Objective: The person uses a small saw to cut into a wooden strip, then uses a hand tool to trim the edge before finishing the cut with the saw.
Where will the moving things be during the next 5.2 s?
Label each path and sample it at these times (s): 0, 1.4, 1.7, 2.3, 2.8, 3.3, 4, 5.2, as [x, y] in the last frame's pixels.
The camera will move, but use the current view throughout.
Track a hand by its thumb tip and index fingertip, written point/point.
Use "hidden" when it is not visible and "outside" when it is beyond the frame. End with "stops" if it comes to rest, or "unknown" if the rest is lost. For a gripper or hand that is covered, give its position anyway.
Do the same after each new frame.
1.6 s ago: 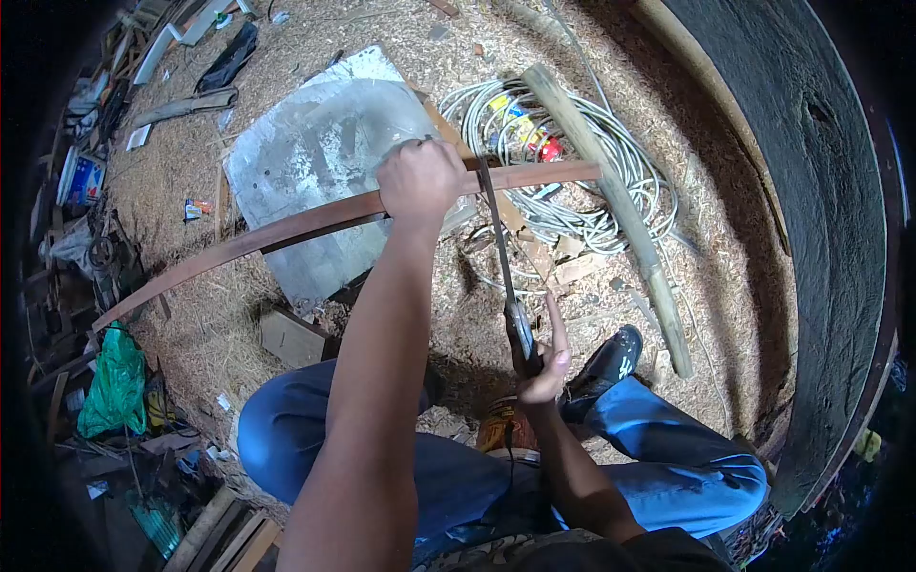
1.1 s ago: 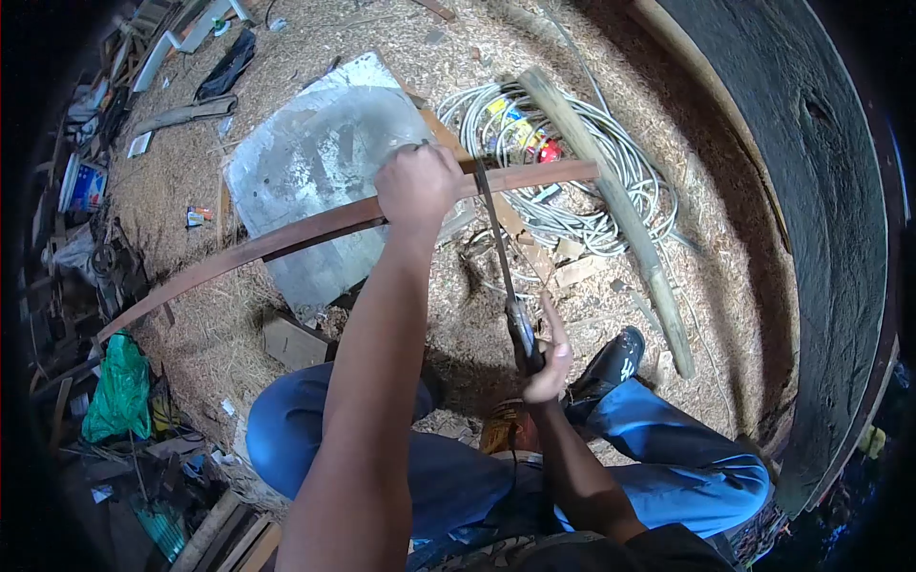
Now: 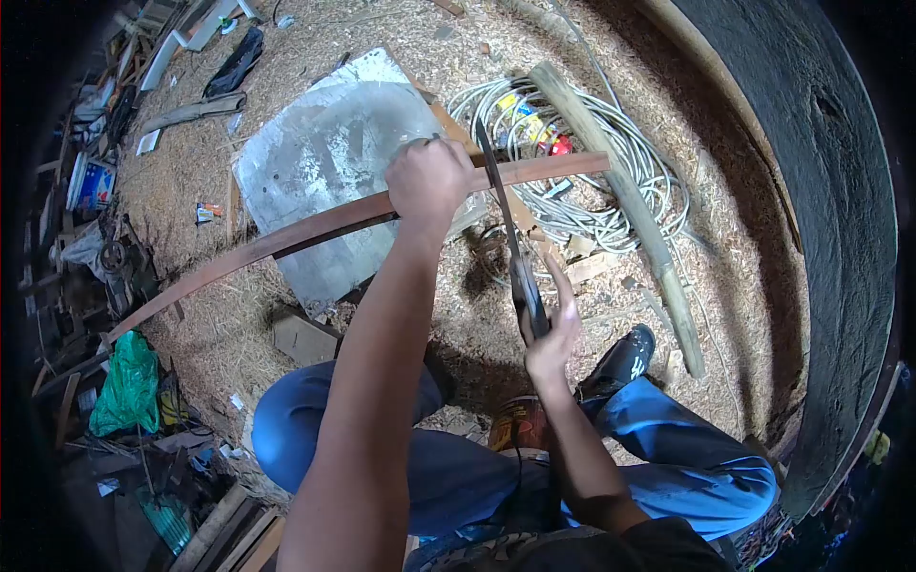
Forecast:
long reddish-brown wooden strip: [338, 217] [340, 216] [339, 218] [339, 216] [347, 237] [326, 233] [304, 256] [260, 341]
small hand saw: [514, 247] [517, 264] [512, 248] [522, 274] [534, 208] [565, 238] [583, 198] [815, 144]
left hand: [445, 139]/[438, 156] [446, 138]/[440, 157] [446, 134]/[438, 157] [447, 137]/[439, 157] [432, 105]/[427, 130] [447, 133]/[441, 141] [450, 199]/[436, 187] [430, 218]/[414, 213]
right hand: [569, 295]/[546, 267] [532, 308]/[536, 286] [519, 299]/[530, 274] [526, 331]/[534, 307] [552, 255]/[554, 238] [625, 277]/[611, 253] [613, 260]/[595, 213] [800, 258]/[827, 204]

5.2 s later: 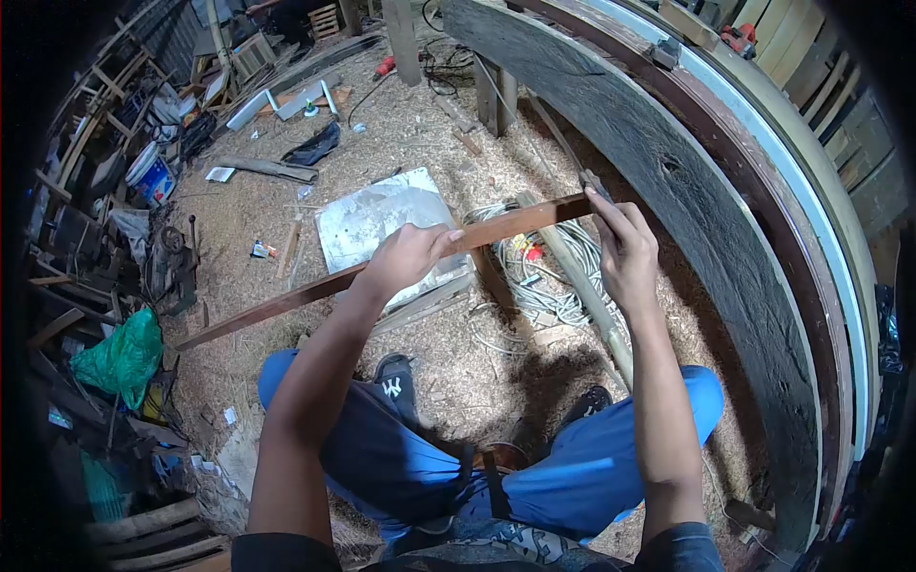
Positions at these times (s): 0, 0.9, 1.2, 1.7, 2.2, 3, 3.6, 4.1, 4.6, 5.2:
long reddish-brown wooden strip: [348, 277] [359, 261] [355, 283] [355, 282] [356, 278] [360, 274] [351, 287] [366, 274] stops
small hand saw: [581, 172] [571, 196] [581, 191] [580, 196] [582, 202] [585, 203] [586, 199] [580, 206] [546, 229] [536, 265]
left hand: [454, 230]/[444, 237] [464, 241]/[457, 230] [475, 252]/[464, 238] [476, 257]/[465, 237] [476, 262]/[465, 241] [477, 258]/[470, 234] [477, 259]/[468, 250] [478, 255]/[464, 239] [466, 269]/[452, 254] [459, 268]/[457, 251]
right hand: [602, 219]/[594, 189] [572, 250]/[557, 222] [571, 252]/[554, 217] [568, 258]/[549, 221] [572, 265]/[552, 226] [573, 265]/[555, 227] [572, 266]/[555, 231] [567, 273]/[552, 234] [543, 283]/[527, 251] [533, 295]/[545, 253]

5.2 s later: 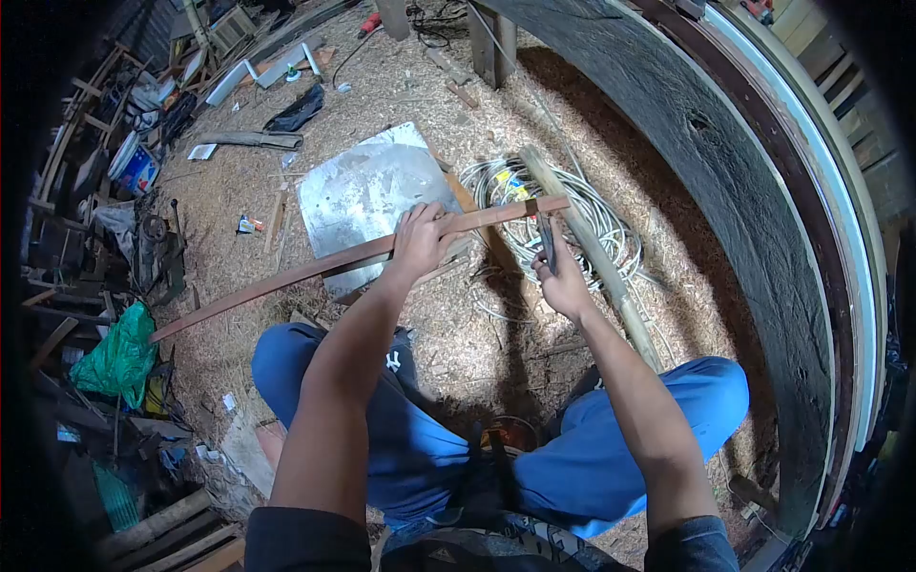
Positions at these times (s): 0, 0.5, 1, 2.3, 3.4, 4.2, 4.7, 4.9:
long reddish-brown wooden strip: [355, 253] [348, 250] [345, 250] [343, 238] [340, 251] [349, 247] stops
small hand saw: [544, 229] [536, 212] [500, 269] [493, 282] [497, 279] [498, 279] [495, 293] [494, 293]
left hand: [457, 233]/[454, 214] [459, 234]/[452, 216] [460, 233]/[452, 212] [449, 191]/[437, 209] [470, 223]/[463, 212] [450, 186]/[442, 198] [459, 204]/[448, 212] [459, 196]/[446, 212]
right hand: [541, 262]/[554, 215] [544, 261]/[553, 217] [524, 307]/[522, 288] [507, 321]/[509, 302] [512, 322]/[512, 305] [519, 319]/[515, 328] [510, 331]/[506, 355] [509, 328]/[508, 352]

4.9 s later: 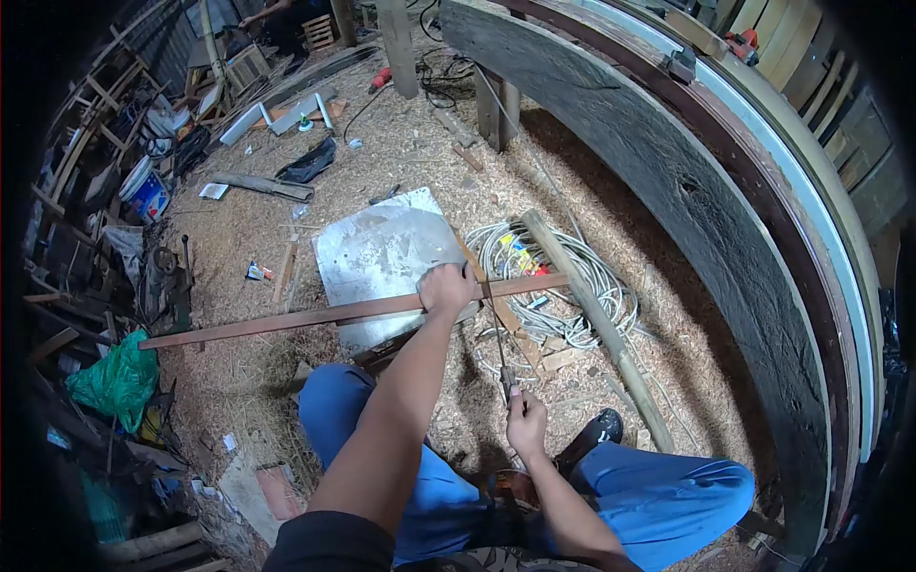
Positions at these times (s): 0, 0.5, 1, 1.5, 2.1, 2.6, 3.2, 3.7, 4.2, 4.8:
long reddish-brown wooden strip: [364, 309] [373, 308] [379, 306] [383, 303] [387, 301] stops
small hand saw: [501, 353] [506, 349] [503, 354] [501, 338] [499, 331] [500, 339] [504, 362] [506, 360] [502, 345] [501, 321]
right hand: [516, 386]/[514, 408] [521, 379]/[513, 397] [520, 387]/[513, 405] [523, 366]/[517, 386] [519, 359]/[508, 379] [528, 374]/[514, 385] [524, 394]/[510, 409] [533, 394]/[511, 402] [515, 373]/[508, 395] [514, 347]/[512, 374]

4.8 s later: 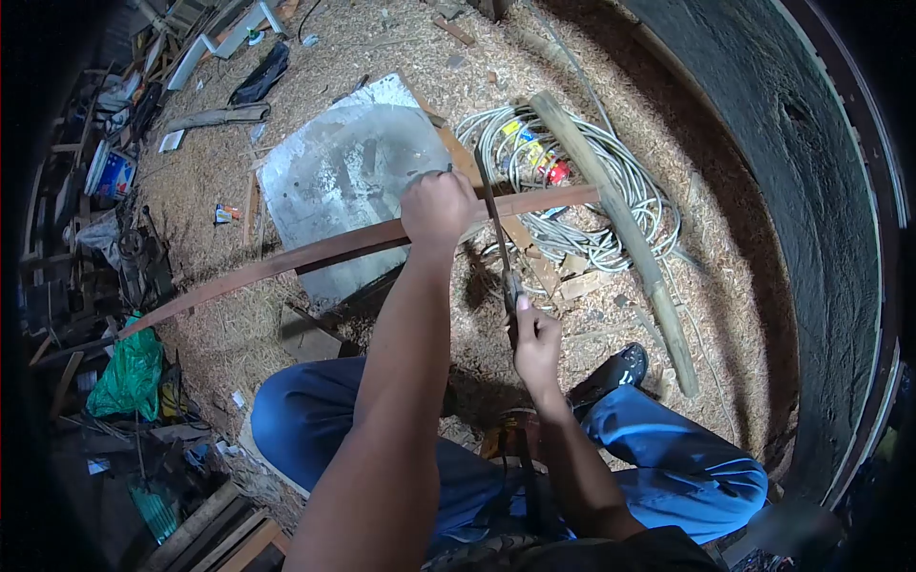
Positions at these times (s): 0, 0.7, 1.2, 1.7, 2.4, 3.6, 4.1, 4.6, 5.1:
small hand saw: [504, 257] [515, 299] [508, 287] [505, 263] [509, 287] [503, 247] [510, 301] [511, 294] [507, 228]
right hand: [522, 296]/[520, 331] [531, 337]/[527, 370] [524, 318]/[522, 352] [522, 296]/[520, 334] [527, 325]/[523, 361] [522, 284]/[516, 321] [536, 337]/[523, 364] [527, 328]/[519, 358] [521, 263]/[513, 299]

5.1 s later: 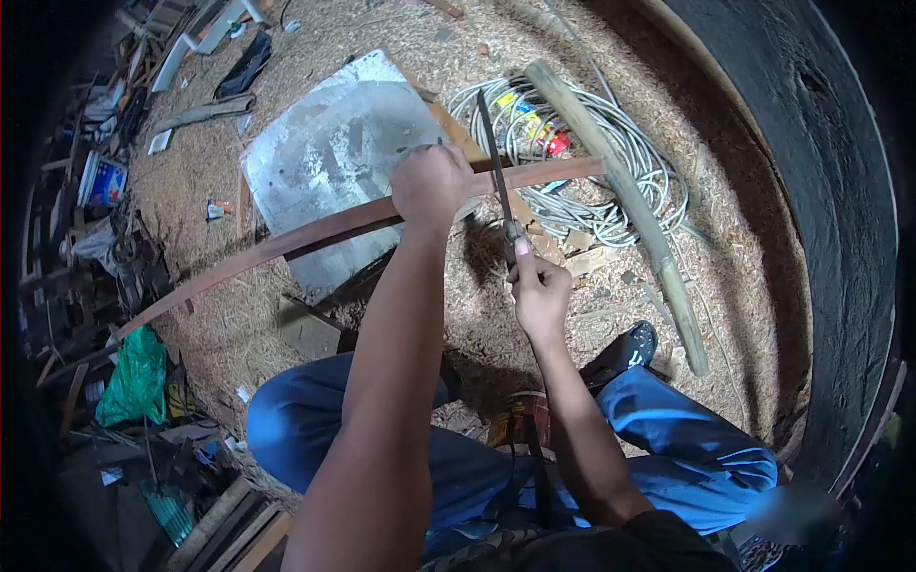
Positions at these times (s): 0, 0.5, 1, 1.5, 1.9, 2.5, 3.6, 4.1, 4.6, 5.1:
small hand saw: [505, 204] [518, 250] [510, 255] [509, 261] [506, 247] [512, 272] [502, 226] [506, 246] [512, 261] [515, 275]
right hand: [522, 241]/[514, 280] [535, 287]/[526, 319] [525, 294]/[525, 328] [521, 295]/[518, 328] [520, 282]/[515, 314] [527, 299]/[522, 336] [523, 253]/[516, 296] [522, 275]/[519, 321] [525, 294]/[522, 332] [530, 304]/[520, 342]

